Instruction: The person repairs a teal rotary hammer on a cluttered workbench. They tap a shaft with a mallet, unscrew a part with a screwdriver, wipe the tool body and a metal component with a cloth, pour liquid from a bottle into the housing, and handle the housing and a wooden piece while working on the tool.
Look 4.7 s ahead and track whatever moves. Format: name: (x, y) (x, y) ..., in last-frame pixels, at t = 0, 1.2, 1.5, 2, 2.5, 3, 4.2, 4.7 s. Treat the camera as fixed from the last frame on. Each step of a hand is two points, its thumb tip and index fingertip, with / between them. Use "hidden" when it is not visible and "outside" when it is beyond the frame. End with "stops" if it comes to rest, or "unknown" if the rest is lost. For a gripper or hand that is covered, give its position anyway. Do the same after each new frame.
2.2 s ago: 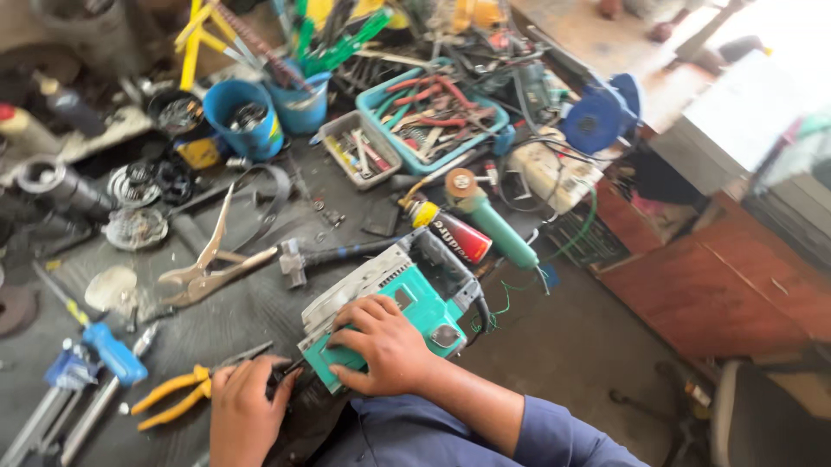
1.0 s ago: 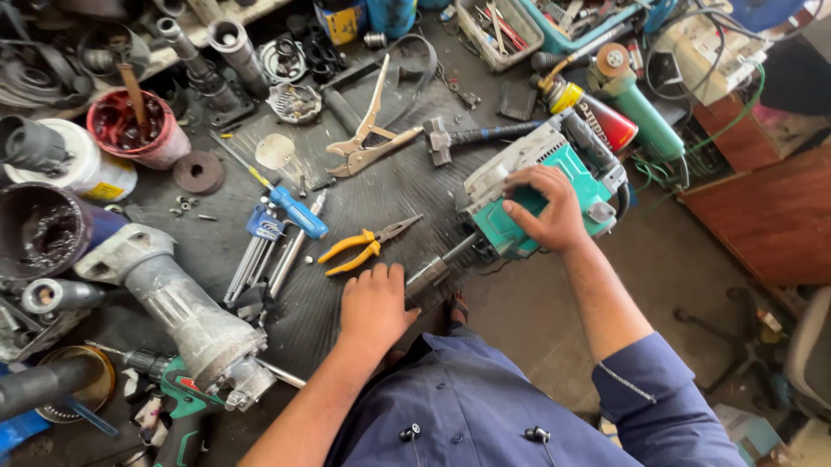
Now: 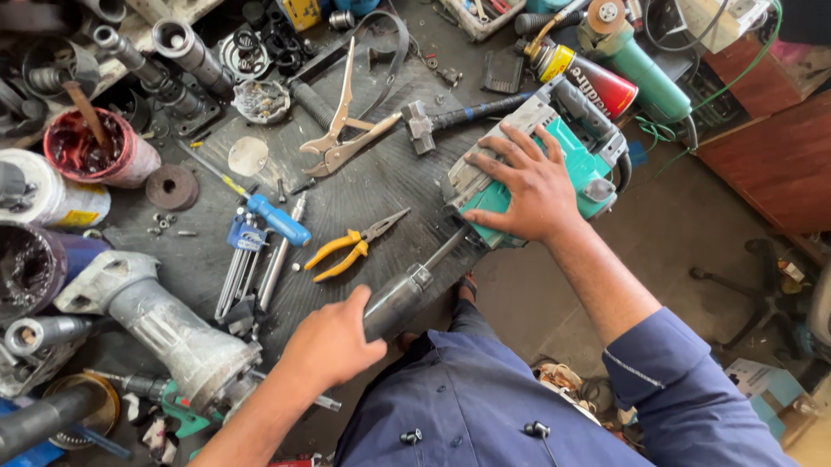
dark steel cylinder sleeve: (387, 309) (353, 305) stops
black and grey striped cloth: hidden hidden hidden hidden hidden hidden (64, 452) (103, 411)
black and white striped cloth: (156, 435) (156, 435) (156, 435) (156, 435) (156, 435) (156, 435) (131, 442) (143, 425)
left hand: (376, 344)/(360, 302) (344, 307)/(310, 275) (242, 346)/(297, 290) (337, 361)/(309, 340) (394, 331)/(332, 324) (309, 409)/(255, 418) (58, 446)/(44, 448) (122, 423)/(75, 407)
right hand: (466, 218)/(469, 156) (468, 210)/(469, 153) (468, 203)/(468, 151) (470, 196)/(467, 150) (478, 201)/(471, 152) (482, 192)/(479, 147) (434, 341)/(436, 306) (400, 375)/(393, 343)

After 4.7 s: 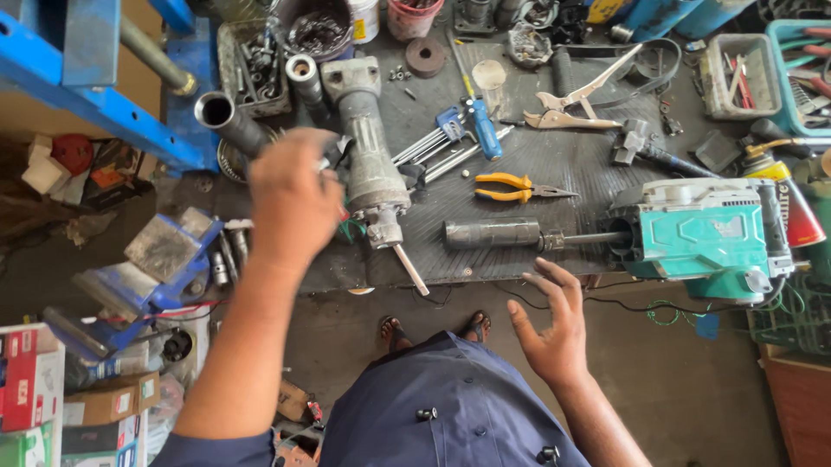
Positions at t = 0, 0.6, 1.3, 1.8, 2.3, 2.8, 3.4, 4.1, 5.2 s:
dark steel cylinder sleeve: (492, 235) (492, 235) (492, 235) (492, 235) (492, 235) (492, 235) (492, 235) (492, 235) (510, 233)
black and grey striped cloth: (332, 150) (460, 109) (551, 298) (547, 306) (528, 352) (508, 378) (513, 373) (604, 436) (490, 232)
left hand: (330, 170)/(328, 131) (445, 93)/(431, 80) (536, 308)/(523, 305) (553, 316)/(545, 296) (524, 350)/(518, 341) (479, 373)/(482, 366) (553, 338)/(563, 322) outside/(604, 425) (489, 252)/(482, 219)
right hand: (510, 305)/(526, 276) (543, 332)/(551, 310) (548, 329)/(544, 298) (573, 323)/(574, 316) (540, 360)/(562, 360) (539, 390)/(555, 380) (537, 376)/(572, 328) (667, 370)/(593, 391) (574, 363)/(576, 331)

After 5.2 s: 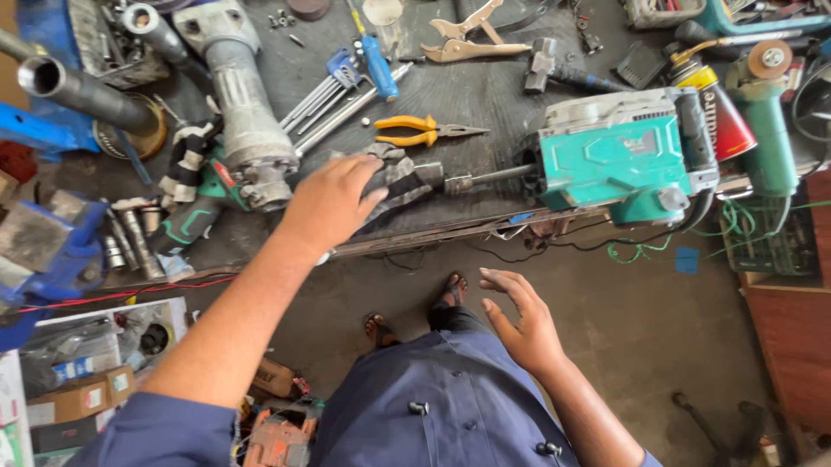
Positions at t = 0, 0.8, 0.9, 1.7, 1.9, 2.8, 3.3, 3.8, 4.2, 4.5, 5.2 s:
dark steel cylinder sleeve: (413, 179) (403, 175) (401, 182) (451, 306) (434, 280) (378, 207) (373, 181) stops
black and grey striped cloth: (387, 179) (387, 180) (381, 193) (399, 260) (405, 281) (381, 194) (454, 179) (488, 194) (465, 210) (466, 201) (459, 207)
left hand: (387, 201)/(377, 166) (401, 202)/(385, 163) (413, 213)/(391, 170) (421, 333)/(452, 276) (441, 310)/(442, 253) (407, 227)/(410, 189) (487, 217)/(459, 155) (465, 213)/(470, 168) (459, 171)/(463, 201) (463, 164)/(468, 182) (471, 159)/(470, 190)
right hand: (485, 306)/(484, 273) (494, 253)/(484, 233) (488, 245)/(482, 210) (413, 322)/(392, 274) (431, 314)/(405, 223) (534, 255)/(550, 225) (604, 168)/(639, 137) (582, 171)/(605, 134) (584, 166)/(603, 131) (583, 161)/(602, 128) (584, 159)/(602, 125)

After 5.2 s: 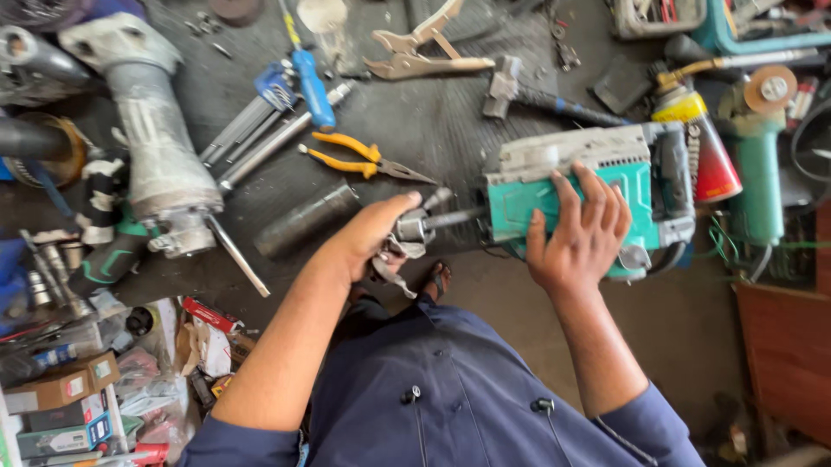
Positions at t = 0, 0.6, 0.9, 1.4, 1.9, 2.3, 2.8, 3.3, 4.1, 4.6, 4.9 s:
black and grey striped cloth: (403, 246) (405, 233) (331, 227) (496, 228) (492, 206) (475, 226) (492, 172) (483, 216) (421, 271) stops
left hand: (418, 194)/(416, 227) (381, 243)/(397, 221) (346, 239)/(312, 228) (495, 250)/(493, 238) (489, 202)/(503, 215) (460, 246)/(460, 240) (505, 179)/(498, 138) (469, 269)/(506, 227) (393, 277)/(413, 265) stops
right hand: (535, 209)/(557, 173) (537, 213)/(559, 176) (536, 211)/(559, 175) (539, 213)/(561, 176) (540, 210)/(564, 174) (538, 212)/(561, 173) (580, 205)/(578, 173) (574, 210)/(572, 176) (471, 312)/(503, 285) (477, 293)/(559, 266) (473, 286)/(560, 266)

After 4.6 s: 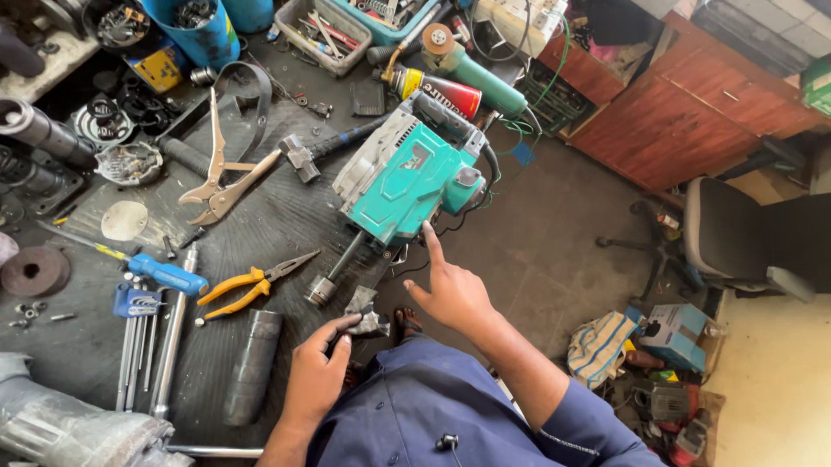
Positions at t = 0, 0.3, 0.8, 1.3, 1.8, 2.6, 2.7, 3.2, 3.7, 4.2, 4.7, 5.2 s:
black and grey striped cloth: (364, 315) (362, 319) (364, 317) (360, 320) (365, 317) (365, 324) (364, 326) (364, 340) (365, 340) (367, 339) (356, 331) (350, 245)
left hand: (347, 337)/(354, 318) (348, 340)/(355, 319) (346, 339)/(352, 320) (343, 340)/(353, 323) (354, 328)/(365, 309) (350, 338)/(359, 319) (351, 337)/(361, 318) (350, 344)/(358, 324) (352, 347)/(360, 328) (353, 346)/(360, 328) (342, 336)/(347, 322) (345, 249)/(330, 235)
right hand: (410, 289)/(435, 222) (403, 288)/(436, 221) (407, 264)/(445, 204) (442, 248)/(494, 186) (450, 243)/(493, 183) (379, 176)/(405, 125) (377, 178)/(405, 123) (381, 182)/(406, 123) (384, 181)/(406, 124) (383, 181)/(405, 124) (394, 178)/(409, 127) (419, 176)/(419, 120)

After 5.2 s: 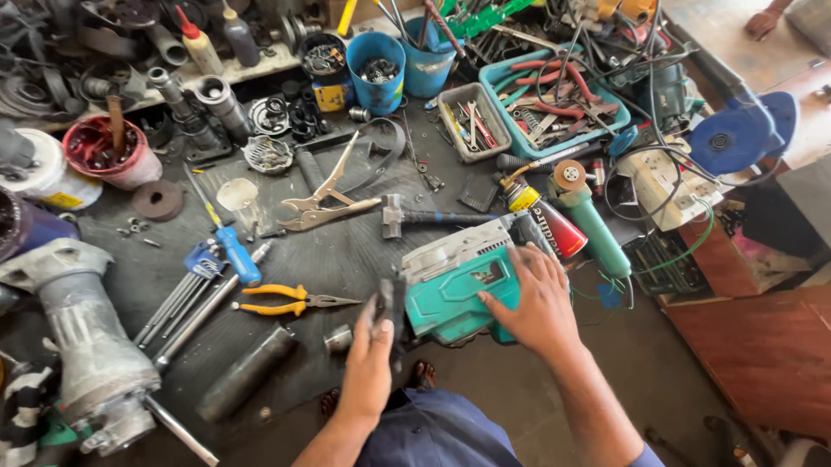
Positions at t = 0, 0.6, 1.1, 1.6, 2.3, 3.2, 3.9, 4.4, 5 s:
teal rotary hammer body: (470, 283) (462, 290) (467, 285) (472, 286) (469, 284) (457, 294) (462, 269) (494, 320) (478, 374)
black and grey striped cloth: (390, 318) (398, 362) (399, 347) (375, 328) (401, 279) (404, 376) (392, 336) (303, 324) (402, 338)
left hand: (382, 321)/(379, 297) (387, 327)/(398, 324) (402, 338)/(397, 328) (368, 323)/(365, 322) (478, 328)/(458, 279) (417, 359)/(380, 319) (399, 332)/(358, 271) (299, 335)/(288, 308) (393, 388)/(395, 360)
right hand: (485, 294)/(513, 245) (504, 277)/(520, 231) (489, 275)/(496, 235) (495, 269)/(496, 234) (492, 280)/(486, 256) (506, 246)/(535, 220) (530, 219)/(549, 195) (566, 315)/(586, 307) (566, 423)/(562, 388)

